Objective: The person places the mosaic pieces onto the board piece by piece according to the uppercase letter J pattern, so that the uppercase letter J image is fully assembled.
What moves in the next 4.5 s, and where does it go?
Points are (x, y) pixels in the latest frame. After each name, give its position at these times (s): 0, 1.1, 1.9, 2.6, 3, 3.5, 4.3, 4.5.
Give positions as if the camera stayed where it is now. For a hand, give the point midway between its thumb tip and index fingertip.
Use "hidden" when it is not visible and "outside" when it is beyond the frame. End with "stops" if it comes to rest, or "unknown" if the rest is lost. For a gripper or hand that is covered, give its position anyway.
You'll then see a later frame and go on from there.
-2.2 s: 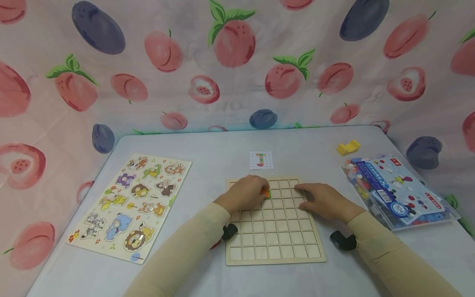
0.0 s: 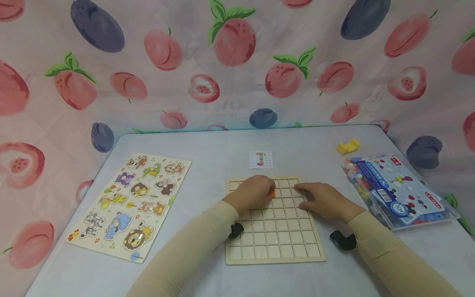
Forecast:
left hand: (272, 193) (278, 194) (278, 194) (278, 193) (276, 192) (263, 191) (232, 201) (225, 203)

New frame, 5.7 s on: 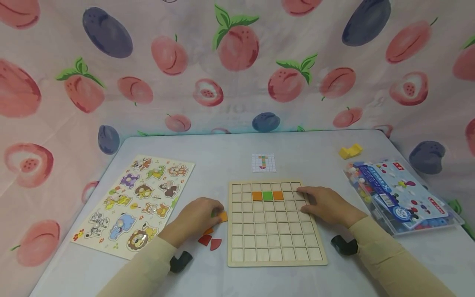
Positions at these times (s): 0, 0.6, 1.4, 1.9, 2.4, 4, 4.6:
orange square tile: (223, 217) (222, 217) (222, 219) (222, 219) (222, 218) (243, 212) (252, 212)
left hand: (223, 217) (223, 218) (223, 220) (222, 220) (223, 219) (244, 212) (253, 211)

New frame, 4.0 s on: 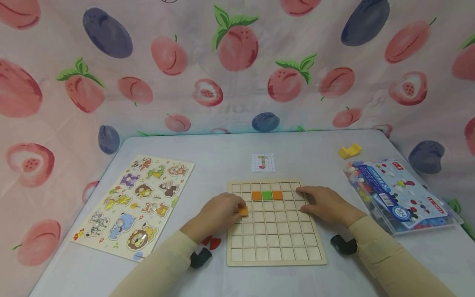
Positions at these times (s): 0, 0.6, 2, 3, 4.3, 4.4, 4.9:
orange square tile: (243, 211) (251, 211) (260, 208) (265, 210) (268, 206) stops
left hand: (244, 211) (253, 210) (262, 208) (266, 209) (269, 205) stops

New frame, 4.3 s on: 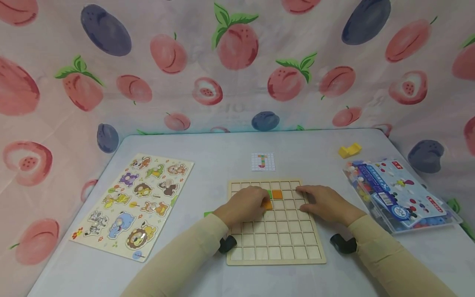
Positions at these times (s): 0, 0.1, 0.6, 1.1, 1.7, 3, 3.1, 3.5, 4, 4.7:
left hand: (268, 205) (268, 204) (268, 204) (268, 203) (268, 204) (265, 202) (263, 202) (252, 200) (239, 201) (226, 207)

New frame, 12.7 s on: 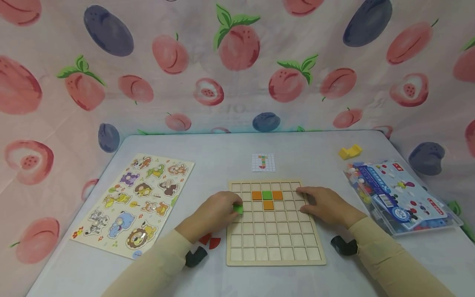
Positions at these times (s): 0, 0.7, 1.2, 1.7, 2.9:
green square tile: (238, 210) (252, 212) (258, 212) (261, 213) (266, 216)
left hand: (241, 210) (255, 212) (261, 212) (264, 212) (268, 214)

